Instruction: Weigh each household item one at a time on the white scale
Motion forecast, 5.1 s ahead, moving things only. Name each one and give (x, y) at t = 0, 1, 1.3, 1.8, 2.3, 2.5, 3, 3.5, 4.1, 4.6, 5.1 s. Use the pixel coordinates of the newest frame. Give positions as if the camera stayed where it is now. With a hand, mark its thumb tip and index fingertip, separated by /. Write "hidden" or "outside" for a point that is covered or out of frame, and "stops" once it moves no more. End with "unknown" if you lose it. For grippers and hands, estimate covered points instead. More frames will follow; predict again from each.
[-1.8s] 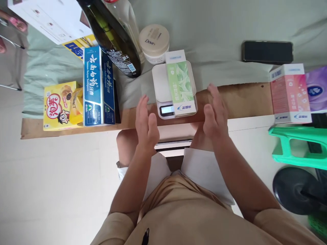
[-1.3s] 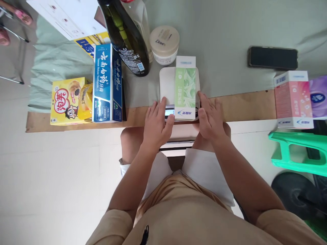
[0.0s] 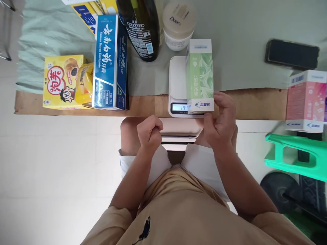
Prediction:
light green toothpaste box: (200, 76) (269, 91) outside outside outside outside stops
blue Yunnan Baiyao toothpaste box: (110, 63) (110, 63) (110, 63) (110, 63) (110, 63) (110, 63) (110, 63) (110, 63) (109, 64) (133, 75) (192, 59)
left hand: (157, 128)/(160, 134) (304, 199)/(302, 132) (265, 164)/(270, 145) (236, 142)/(238, 139) (209, 140)/(219, 136) (195, 141)/(212, 134) (168, 134)/(190, 131) (79, 139)/(108, 122) (98, 112)/(94, 91) (170, 171)/(150, 114) (228, 184)/(205, 119)
right hand: (210, 115)/(213, 96) (258, 126)/(270, 115) outside (298, 126)/outside (286, 130)/outside (287, 130)/outside (293, 129)/outside (235, 148)/(252, 133) (107, 113)/(111, 85) (164, 132)/(154, 100) (219, 150)/(206, 115)

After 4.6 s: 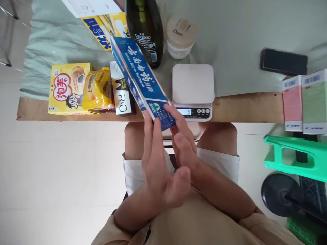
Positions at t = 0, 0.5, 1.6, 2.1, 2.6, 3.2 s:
blue Yunnan Baiyao toothpaste box: (142, 83) (198, 68) (204, 78) stops
left hand: (182, 173)/(162, 120) (238, 185)/(214, 123) (210, 145)/(205, 109) (146, 118)/(150, 130) (150, 120)/(148, 132) (166, 144)/(166, 143)
right hand: (172, 136)/(162, 106) (227, 152)/(213, 119) (208, 131)/(206, 110) (252, 110)/(244, 103) (262, 107)/(248, 108) (216, 118)/(222, 102)

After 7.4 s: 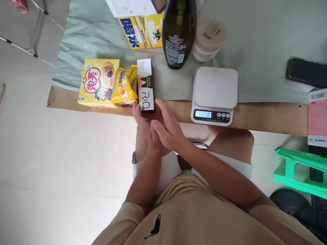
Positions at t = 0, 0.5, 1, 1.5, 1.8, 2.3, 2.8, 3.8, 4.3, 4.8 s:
black and white R&O box: (146, 86) (152, 92) (214, 90) (229, 85) (227, 85) (224, 90) (224, 89) (238, 89) (316, 111) (311, 112)
left hand: (149, 121)/(136, 105) (163, 126)/(152, 112) unknown
right hand: (151, 122)/(151, 101) (154, 125)/(149, 110) (215, 147)/(210, 118) (246, 123)/(239, 105) (231, 114)/(229, 96) (223, 123)/(227, 101) (256, 130)/(259, 110) (238, 112)/(263, 93) (311, 133)/outside (297, 136)/(301, 131)

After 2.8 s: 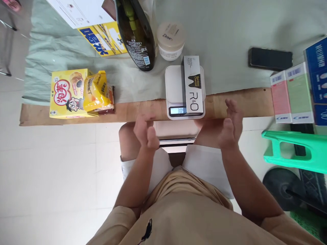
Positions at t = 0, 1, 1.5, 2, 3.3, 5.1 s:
black and white R&O box: (193, 85) (204, 83) (277, 93) (274, 95) hidden (289, 90)
yellow soap packet: (97, 91) (97, 91) (97, 91) (97, 91) (95, 87) (187, 85)
left hand: (152, 127)/(158, 118) (137, 125)/(146, 135) (138, 124)/(147, 133) (139, 122)/(147, 133) (75, 99)/(86, 89) (157, 106)/(159, 118)
right hand: (225, 119)/(226, 100) (209, 104)/(225, 84) (276, 114)/(288, 106) (266, 118)/(269, 114) (90, 108)/(87, 91) unknown

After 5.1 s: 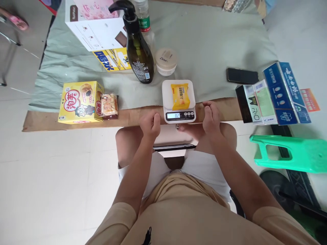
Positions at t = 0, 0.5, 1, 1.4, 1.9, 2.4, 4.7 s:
yellow soap packet: (180, 96) (176, 91) (188, 90) (251, 94) (251, 92) (243, 90) (243, 90)
clear-wrapped pastry snack: (109, 104) (109, 104) (109, 104) (109, 104) (109, 104) (109, 104) (259, 90)
left hand: (156, 112)/(157, 123) (157, 113)/(158, 123) (146, 110)/(153, 117) (149, 109)/(154, 120) (150, 110)/(151, 123) (116, 122)/(125, 125) (144, 116)/(143, 116)

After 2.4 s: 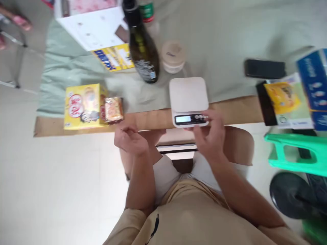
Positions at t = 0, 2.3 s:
clear-wrapped pastry snack: (113, 109) (288, 86)
left hand: (119, 132)/(130, 132) (150, 123)/(149, 121)
right hand: (194, 125)/(196, 114) (283, 95)/(294, 89)

